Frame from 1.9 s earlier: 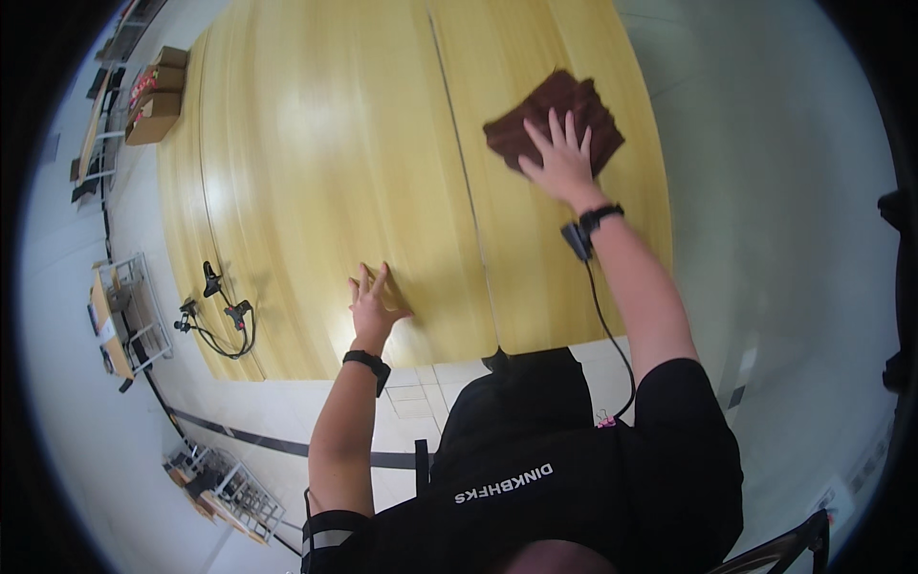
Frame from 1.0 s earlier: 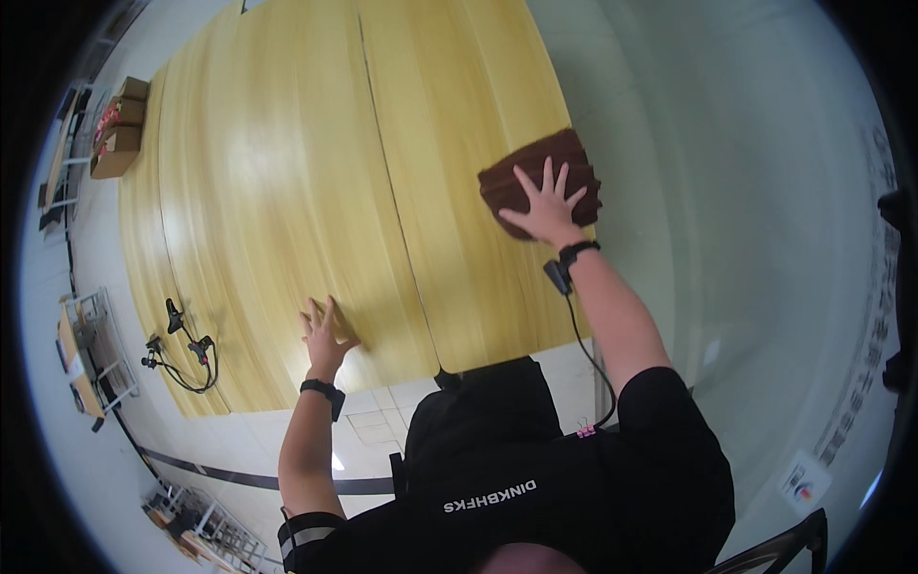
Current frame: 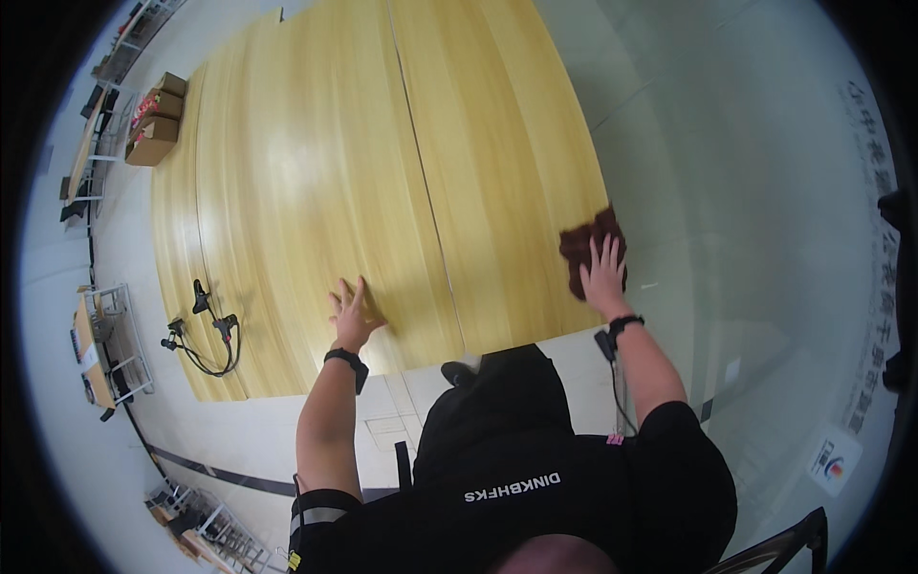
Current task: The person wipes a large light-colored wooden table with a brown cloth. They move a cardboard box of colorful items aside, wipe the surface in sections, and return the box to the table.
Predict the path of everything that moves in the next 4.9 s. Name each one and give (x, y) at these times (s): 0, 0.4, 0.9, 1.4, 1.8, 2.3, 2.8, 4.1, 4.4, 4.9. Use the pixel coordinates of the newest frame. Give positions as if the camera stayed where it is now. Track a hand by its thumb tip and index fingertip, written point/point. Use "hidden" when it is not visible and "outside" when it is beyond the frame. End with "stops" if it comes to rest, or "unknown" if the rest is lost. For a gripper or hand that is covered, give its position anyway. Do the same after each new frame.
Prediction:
brown cloth: (592, 254) (594, 274) (558, 139) (559, 133) (567, 260) (452, 188) (389, 354) (210, 465) (184, 434) (148, 366)
left hand: (382, 325)/(362, 280) (380, 320)/(370, 292) (556, 508)/(572, 553) (512, 437)/(528, 437) (371, 381)/(369, 382) (443, 498)/(449, 496) (506, 485)/(510, 480) (362, 503)/(369, 499) (308, 500)/(314, 496) (214, 456)/(219, 455)
right hand: (582, 266)/(594, 237) (577, 278)/(590, 250) (536, 148)/(548, 121) (535, 151)/(549, 118) (535, 284)/(544, 245) (424, 215)/(420, 187) (400, 378)/(391, 372) (195, 458)/(205, 462) (169, 422)/(176, 427) (139, 356)/(143, 355)

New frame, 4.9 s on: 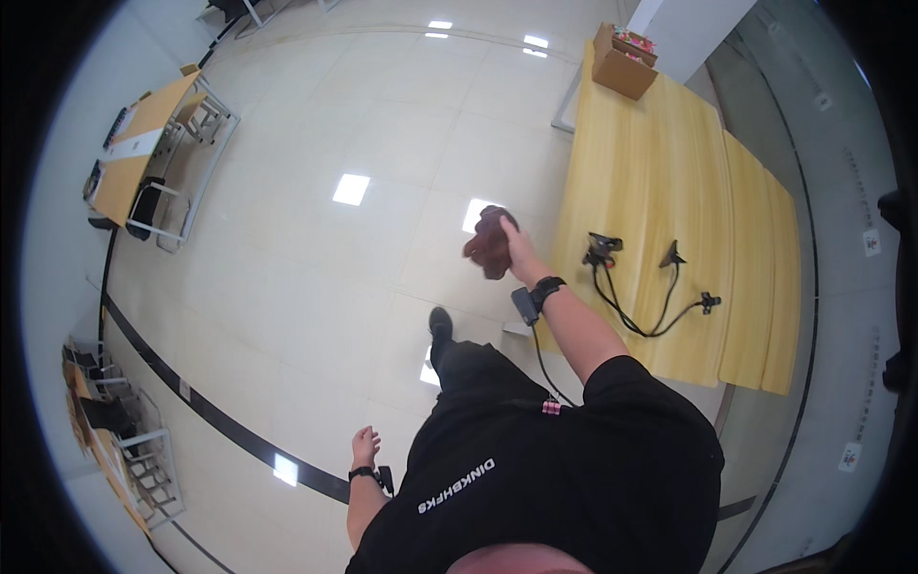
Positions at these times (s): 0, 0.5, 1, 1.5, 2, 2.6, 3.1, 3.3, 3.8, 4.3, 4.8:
brown cloth: (491, 243) (505, 201) (504, 151) (548, 126) (562, 101) (518, 72) (483, 38) (483, 33) outside outside outside
left hand: (370, 427)/(371, 427) (322, 257)/(324, 261) (348, 139)/(347, 146) (476, 72)/(474, 79) (604, 36)/(604, 45) (621, 43)/(616, 55) (622, 51)/(622, 62) (617, 53)/(618, 64) (567, 1)/(571, 9) outside outside
right hand: (505, 216)/(490, 220) (524, 179)/(515, 182) (523, 139)/(543, 150) (557, 119)/(569, 130) (566, 98)/(582, 114) (526, 69)/(532, 91) (486, 37)/(491, 50) (484, 32)/(488, 41) outside/(565, 4) outside outside

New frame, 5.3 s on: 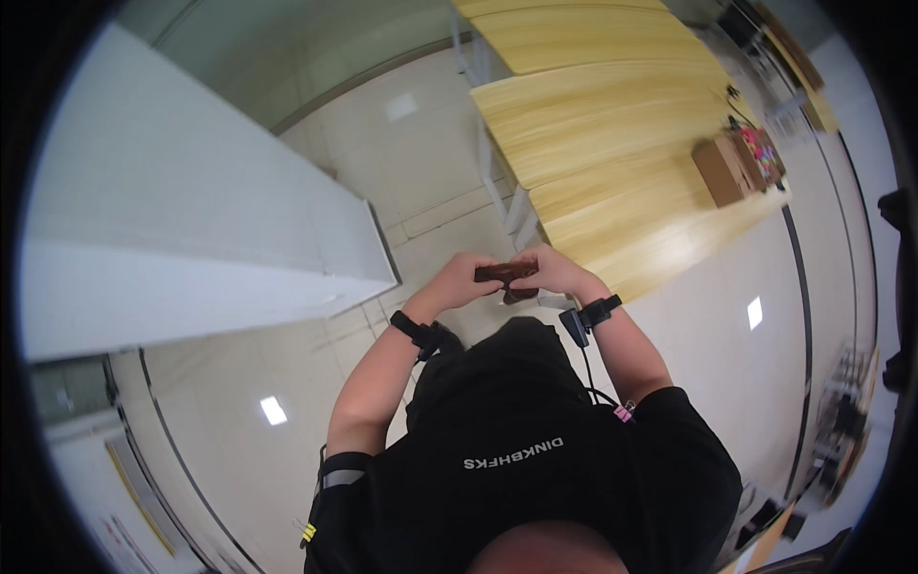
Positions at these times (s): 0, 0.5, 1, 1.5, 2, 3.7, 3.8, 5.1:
brown cloth: (509, 277) (538, 180) (592, 55) (542, 109) (556, 91) (562, 105) (572, 102) (526, 178)
left hand: (500, 285)/(498, 279) (516, 162)/(514, 156) (547, 55)/(552, 53) (517, 126)/(533, 108) (559, 116)/(572, 93) (564, 126)/(573, 110) (574, 121)/(583, 106) (527, 200)/(542, 180)
right hand: (517, 283)/(510, 273) (578, 192)/(569, 186) (603, 96)/(597, 85) (561, 209)/(607, 224) (562, 210)/(609, 246) (558, 276)/(604, 298) (557, 276)/(604, 298) (568, 265)/(610, 289)

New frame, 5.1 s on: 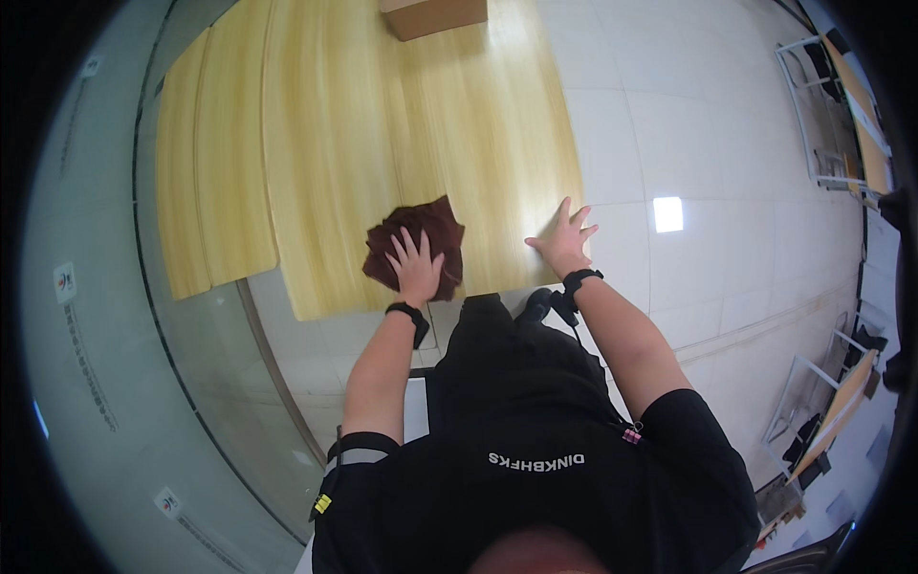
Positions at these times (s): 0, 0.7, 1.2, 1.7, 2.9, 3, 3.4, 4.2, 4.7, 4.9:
brown cloth: (416, 250) (406, 74) (475, 238) (486, 159) (556, 245) (553, 243) (544, 126) (555, 163) (455, 265) (440, 296)
left hand: (441, 255)/(421, 230) (427, 80)/(412, 59) (502, 255)/(481, 227) (512, 166)/(492, 137) (585, 262)/(566, 235) (585, 258)/(566, 230) (578, 131)/(556, 102) (573, 179)/(566, 148) (464, 282)/(446, 270) (435, 314)/(422, 303)
right hand: (529, 244)/(569, 199) (520, 253)/(563, 203) (584, 241)/(608, 207) (672, 335)/(677, 338) (705, 342)/(707, 337) (703, 340)/(706, 336) (683, 370)/(688, 370) (675, 357)/(676, 355) (701, 263)/(702, 256) (651, 228)/(647, 216)

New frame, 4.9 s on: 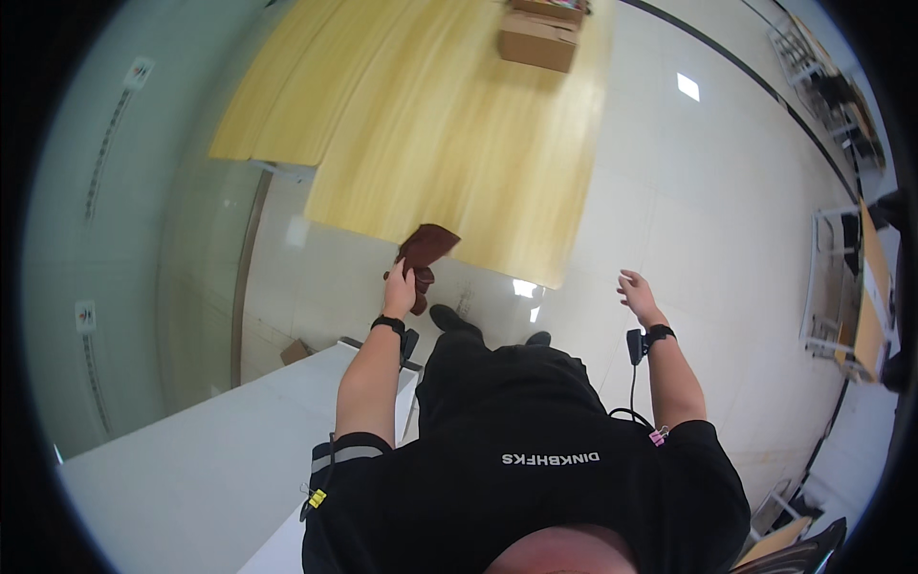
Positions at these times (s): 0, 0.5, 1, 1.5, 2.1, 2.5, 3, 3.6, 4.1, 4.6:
brown cloth: (422, 258) (331, 235) (275, 184) (273, 163) (259, 144) (279, 79) (308, 128) (334, 87) (347, 92) (329, 176)
left hand: (410, 270)/(405, 258) (320, 249)/(321, 230) (278, 199)/(263, 177) (265, 174)/(264, 164) (247, 140)/(250, 126) (261, 97)/(263, 91) (248, 159)/(252, 152) (211, 231)/(215, 233) (217, 216)/(221, 218) (230, 207)/(235, 210)
right hand: (619, 280)/(621, 274) (343, 226)/(352, 210) (277, 180)/(275, 177) (269, 160)/(270, 153) (275, 144)/(277, 142) (296, 96)/(293, 88) (296, 146)/(315, 131) (319, 95)/(336, 80) (337, 104)/(350, 88) (317, 185)/(333, 170)

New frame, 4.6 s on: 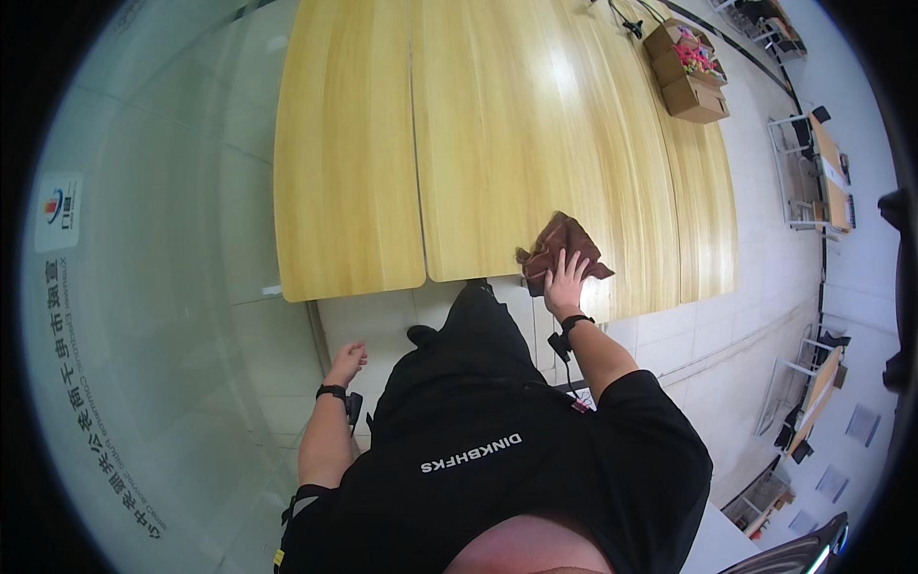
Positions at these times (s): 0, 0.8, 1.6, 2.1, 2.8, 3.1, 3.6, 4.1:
brown cloth: (562, 255) (502, 83) (532, 244) (502, 173) (458, 110) (484, 208) (490, 229) (438, 148)
left hand: (362, 347)/(364, 344) (381, 406)/(384, 410) (354, 364)/(356, 362) (357, 385)/(360, 383) (351, 372)/(353, 369) (333, 294)/(334, 291) (339, 273)/(340, 267) (336, 293)/(338, 288)
right hand: (546, 271)/(563, 247) (482, 88)/(492, 69) (514, 265)/(521, 236) (475, 181)/(483, 152) (448, 121)/(447, 97) (477, 222)/(471, 194) (480, 236)/(477, 214) (424, 156)/(431, 135)

